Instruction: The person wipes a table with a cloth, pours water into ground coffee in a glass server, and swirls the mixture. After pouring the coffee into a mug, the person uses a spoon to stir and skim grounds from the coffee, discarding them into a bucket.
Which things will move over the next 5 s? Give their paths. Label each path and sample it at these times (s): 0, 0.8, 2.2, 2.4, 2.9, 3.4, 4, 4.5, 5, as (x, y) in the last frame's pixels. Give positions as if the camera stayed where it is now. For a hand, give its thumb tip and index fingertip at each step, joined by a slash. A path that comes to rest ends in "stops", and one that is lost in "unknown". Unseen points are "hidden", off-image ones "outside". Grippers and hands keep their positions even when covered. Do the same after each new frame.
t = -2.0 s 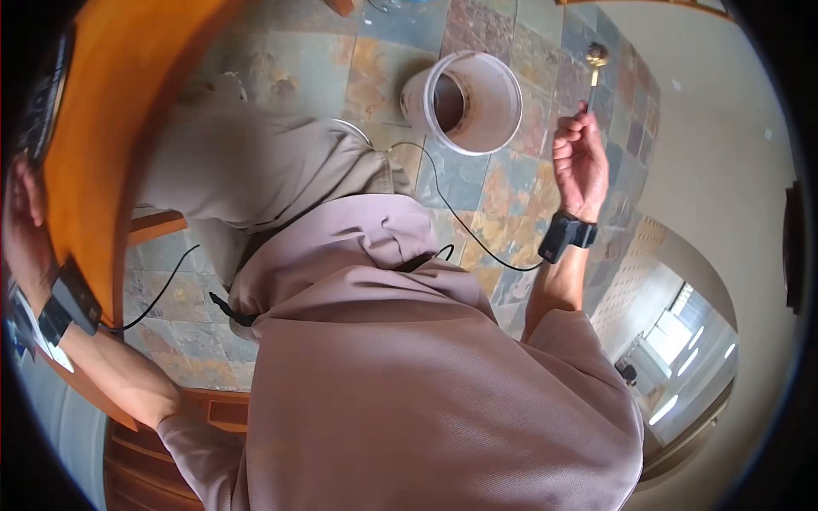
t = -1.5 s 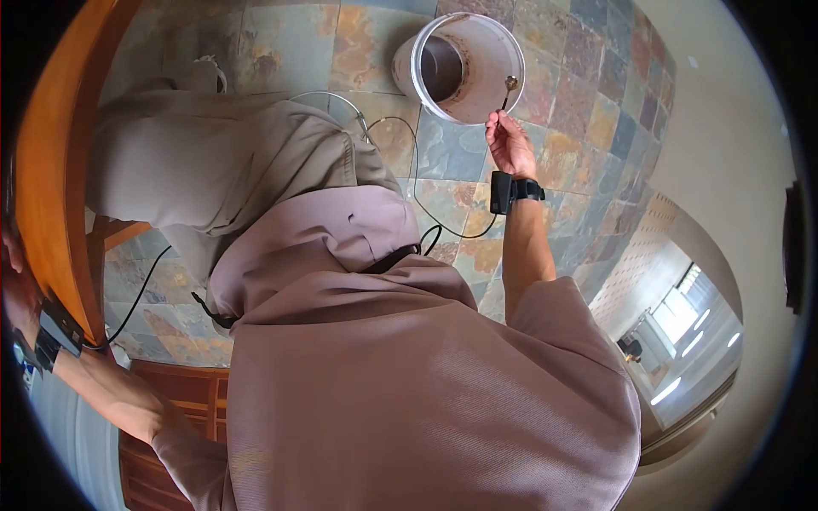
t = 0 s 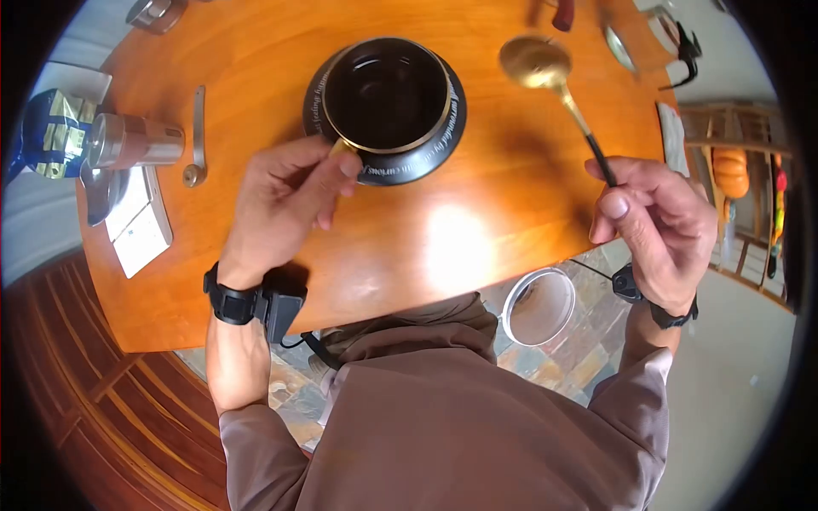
black mug with gold rim and handle: (385, 97) (393, 113) stops
gold spoon with black handle: (575, 115) (453, 116) (434, 105) (432, 90) (438, 145) (402, 129) (439, 85) (426, 160) (440, 100)
left hand: (346, 159)/(350, 179) (366, 188)/(352, 190) (366, 189)/(350, 195) (370, 189)/(351, 197) (377, 190)/(364, 190) stops
right hand: (609, 193)/(597, 165) (518, 140)/(518, 134) (492, 138)/(481, 129) (495, 141)/(473, 108) (502, 200)/(501, 189) (455, 157)/(456, 154) (499, 137)/(477, 106) (486, 203)/(471, 177) (498, 138)/(491, 112)

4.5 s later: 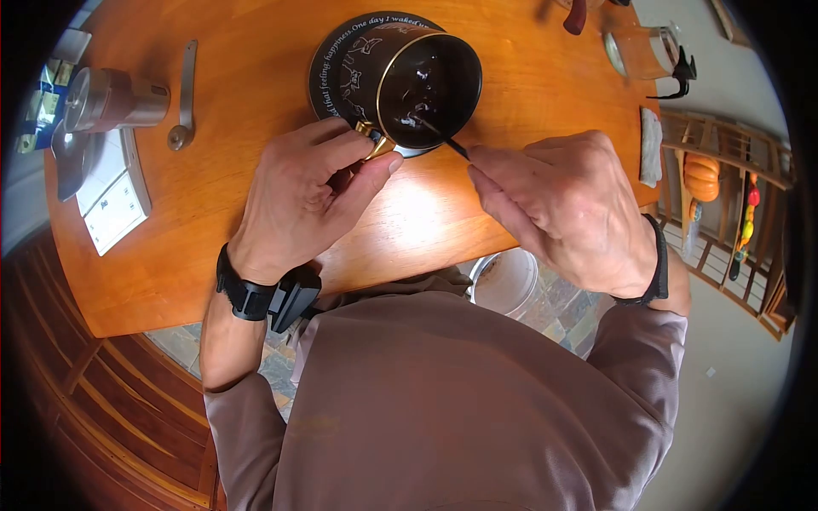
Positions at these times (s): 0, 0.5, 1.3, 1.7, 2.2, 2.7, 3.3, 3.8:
black mug with gold rim and handle: (415, 87) (417, 88) (414, 87) (438, 94) (583, 278) (538, 298) (545, 318) (554, 323)
gold spoon with black handle: (445, 138) (474, 86) (475, 113) (527, 127) (625, 284) (547, 329) (513, 323) (508, 319)
left hand: (387, 161)/(376, 157) (391, 163)/(380, 157) (385, 158)/(370, 160) (402, 167)/(382, 184) (547, 309)/(524, 314) (524, 308)/(510, 309) (533, 325)/(530, 318) (539, 317)/(541, 316)
right hand: (497, 185)/(487, 160) (523, 130)/(519, 106) (522, 165)/(520, 144) (556, 193)/(553, 169) (622, 321)/(616, 308) (546, 346)/(540, 342) (512, 332)/(509, 329) (509, 327)/(505, 322)

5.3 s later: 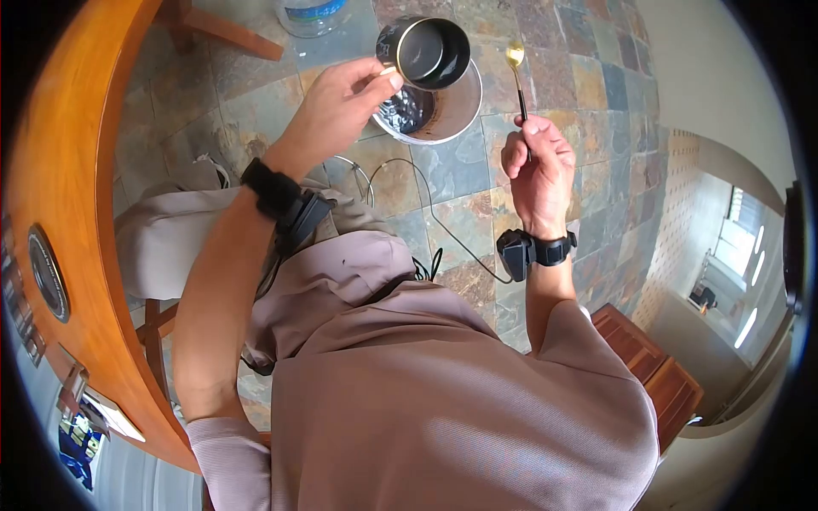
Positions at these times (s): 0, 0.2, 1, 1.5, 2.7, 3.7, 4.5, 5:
black mug with gold rim and handle: (426, 52) (405, 62) (370, 81) (339, 75) (303, 88) (276, 103) (277, 114) (278, 112)
gold spoon with black handle: (519, 87) (486, 88) (391, 83) (354, 81) (310, 98) (292, 138) (322, 122) (465, 51)
left hand: (395, 81)/(395, 94) (371, 96)/(380, 108) (335, 122)/(351, 131) (309, 122)/(327, 130) (271, 148)/(284, 151) (253, 159)/(267, 151) (266, 141)/(259, 166) (248, 139)/(257, 164)
right hand: (530, 123)/(516, 119) (505, 130)/(499, 123) (424, 108)/(427, 111) (389, 110)/(395, 108) (359, 124)/(369, 114) (341, 159)/(347, 152) (363, 129)/(365, 133) (487, 73)/(471, 78)

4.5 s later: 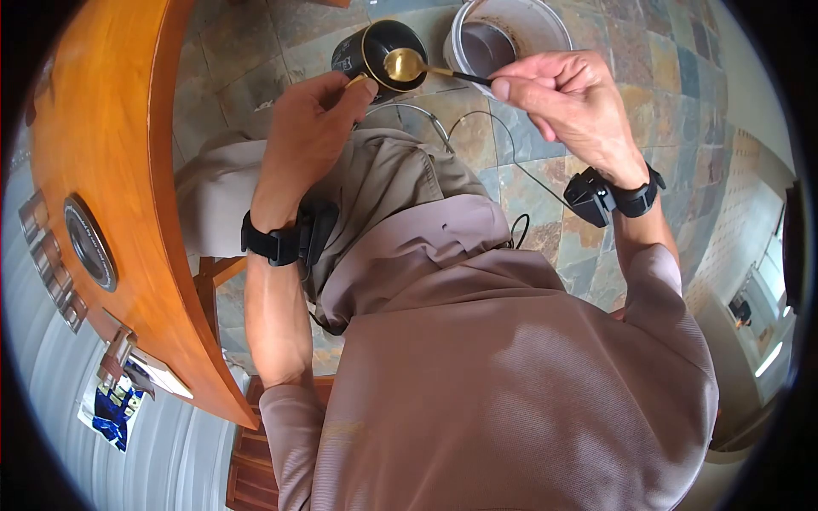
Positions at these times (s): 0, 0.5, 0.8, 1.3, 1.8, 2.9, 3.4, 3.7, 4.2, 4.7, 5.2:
black mug with gold rim and handle: (381, 59) (387, 56) (358, 58) (344, 73) (173, 157) (73, 284) (65, 272) (62, 268) (64, 271) (57, 285) (55, 286)
gold spoon with black handle: (449, 73) (599, 27) (546, 79) (531, 80) outside (58, 276) (49, 270) (52, 295) (40, 285) (35, 305) (37, 299)
left hand: (368, 87)/(357, 114) (351, 83)/(358, 111) (318, 98)/(341, 123) (307, 127)/(334, 146) (194, 267)/(222, 243) (98, 327)/(112, 321) (84, 313)/(99, 305) (84, 311)/(96, 304) (90, 320)/(97, 310) (86, 334)/(89, 322) (83, 332)/(86, 325)
right hand: (499, 88)/(496, 93) (621, 56)/(602, 55) (556, 96)/(552, 101) (544, 88)/(540, 99) outside (50, 274)/(50, 259) (43, 264)/(42, 251) (45, 285)/(40, 276) (36, 274)/(29, 273) unknown

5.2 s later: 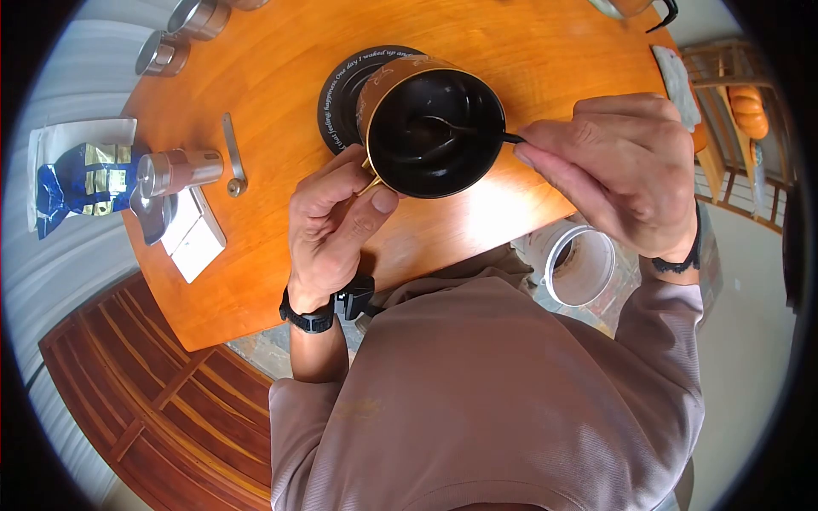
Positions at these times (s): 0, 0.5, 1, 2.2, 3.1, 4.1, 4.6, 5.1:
black mug with gold rim and handle: (431, 128) (437, 129) (447, 124) (410, 160) (400, 142) (400, 127) (389, 113) (370, 95)
gold spoon with black handle: (473, 132) (472, 147) (490, 131) (423, 191) (421, 167) (436, 144) (703, 219) (601, 283)
left hand: (392, 197)/(398, 197) (395, 200)/(387, 205) (408, 198)/(408, 190) (396, 241)/(409, 216) (385, 221)/(395, 204) (381, 203)/(390, 194) (346, 195)/(367, 200) (312, 169)/(350, 182)
right hand: (531, 157)/(539, 138) (524, 170)/(531, 144) (556, 167)/(560, 135) (493, 222)/(481, 193) (466, 189)/(450, 156) (513, 131)/(502, 124) (715, 230)/(697, 230) (609, 292)/(600, 292)

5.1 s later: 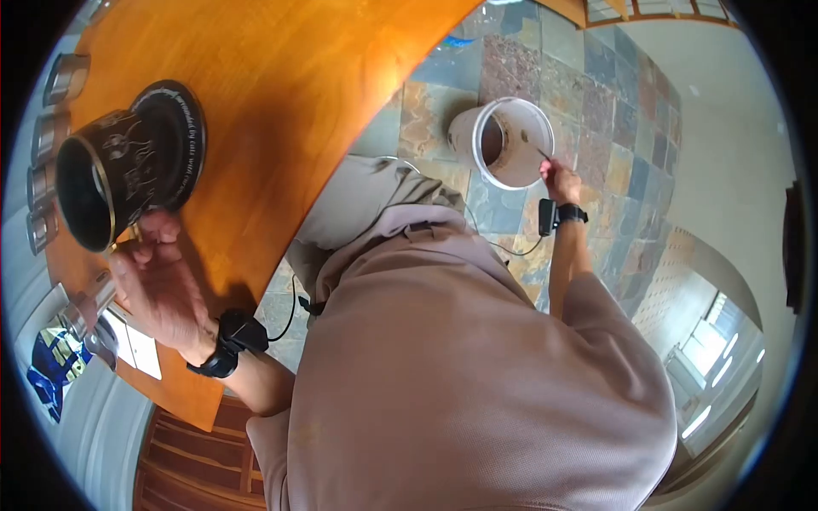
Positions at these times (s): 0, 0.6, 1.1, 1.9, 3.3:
black mug with gold rim and handle: (107, 176) (108, 175) (112, 172) (119, 169) outside
gold spoon with black handle: (538, 151) outside (113, 137) (135, 142) hidden
black saucer with white lettering: (160, 148) (160, 148) (160, 148) (160, 148) outside
left hand: (110, 263)/(138, 250) (125, 233)/(152, 232) (127, 222)/(155, 226) (136, 213)/(160, 208) outside
right hand: (556, 156)/(546, 160) outside (85, 118)/(111, 119) (113, 141)/(133, 130) outside

